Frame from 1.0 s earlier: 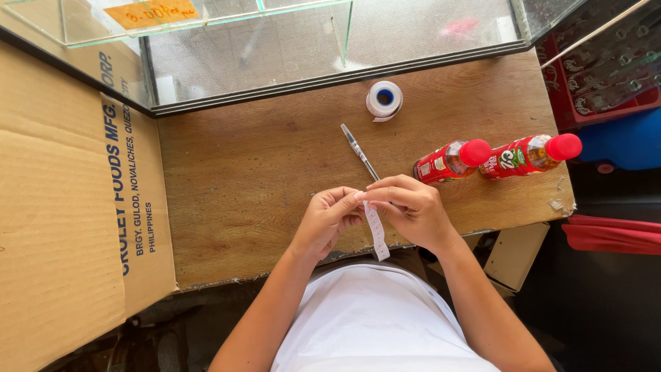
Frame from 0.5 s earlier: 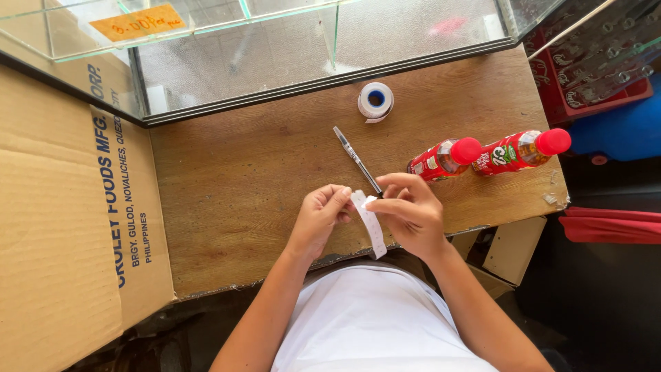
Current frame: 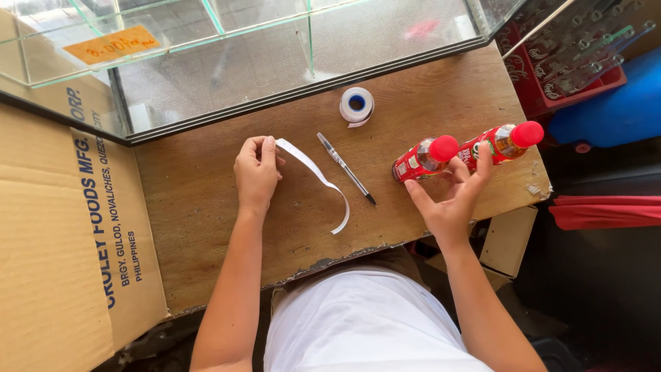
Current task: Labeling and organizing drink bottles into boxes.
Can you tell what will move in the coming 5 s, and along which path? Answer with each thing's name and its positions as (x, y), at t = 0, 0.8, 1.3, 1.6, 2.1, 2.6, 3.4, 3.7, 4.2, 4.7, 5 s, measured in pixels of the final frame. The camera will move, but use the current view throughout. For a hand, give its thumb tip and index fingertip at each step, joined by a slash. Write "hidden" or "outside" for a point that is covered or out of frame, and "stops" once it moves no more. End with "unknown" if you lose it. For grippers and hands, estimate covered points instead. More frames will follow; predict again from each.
red C2 drink bottle: (422, 160) (356, 175) (362, 183) (365, 185) (355, 184) (283, 203) (273, 202) (264, 195) stops
white label roll with blue core: (356, 104) (356, 104) (356, 104) (356, 104) (356, 104) (352, 106) (296, 156) stops
long white label strip: (325, 183) (315, 158) stops
short white label strip: hidden hidden hidden hidden hidden hidden hidden hidden (345, 115) (383, 185) (399, 196)
small white price sticker: (485, 144) (412, 149) (370, 203) (369, 201) hidden hidden hidden hidden hidden hidden hidden
left hand: (271, 139)/(276, 146) (371, 213)/(358, 165) (370, 216)/(364, 179) (372, 218)/(368, 182) (356, 200)/(358, 181) (294, 213)/(294, 196) (279, 211)/(280, 195) (291, 208)/(266, 184) (281, 209)/(230, 177) (373, 191)/(391, 188) (389, 186)/(403, 186)
right hand: (411, 182)/(484, 147) (406, 173)/(418, 148) (379, 206)/(375, 204) (379, 202)/(373, 200) (365, 199)/(358, 167) (358, 123)/(358, 106) (309, 169)/(301, 154) (338, 120)/(340, 94) (360, 133)/(361, 110) (400, 197)/(399, 197) (413, 219)/(411, 218)

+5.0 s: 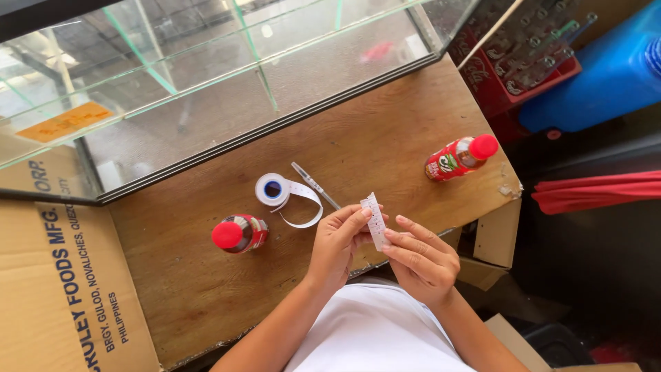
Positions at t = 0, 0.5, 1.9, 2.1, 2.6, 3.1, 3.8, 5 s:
red C2 drink bottle: (458, 159) (458, 159) (458, 159) (458, 159) (458, 159) (457, 157) (398, 191) (393, 205)
short white label strip: (375, 221) (390, 245) (405, 237) (402, 237) (398, 229) (387, 240) (383, 253) (379, 263)
small white price sticker: hidden hidden hidden hidden (430, 233) (518, 118) (424, 205) (401, 225)
left hand: (365, 212)/(379, 209) (407, 248)/(403, 220) (397, 228)/(401, 238) (393, 228)/(398, 239) (387, 216)/(388, 224) (388, 215)/(389, 199) (381, 207)/(391, 185) (377, 225)/(382, 197)
right hand: (392, 242)/(388, 242) (410, 237)/(406, 217) (416, 242)/(415, 223) (413, 243)/(414, 229) (441, 238)/(444, 231) (443, 170)/(515, 127) (440, 208)/(435, 200) (405, 224)/(407, 223)

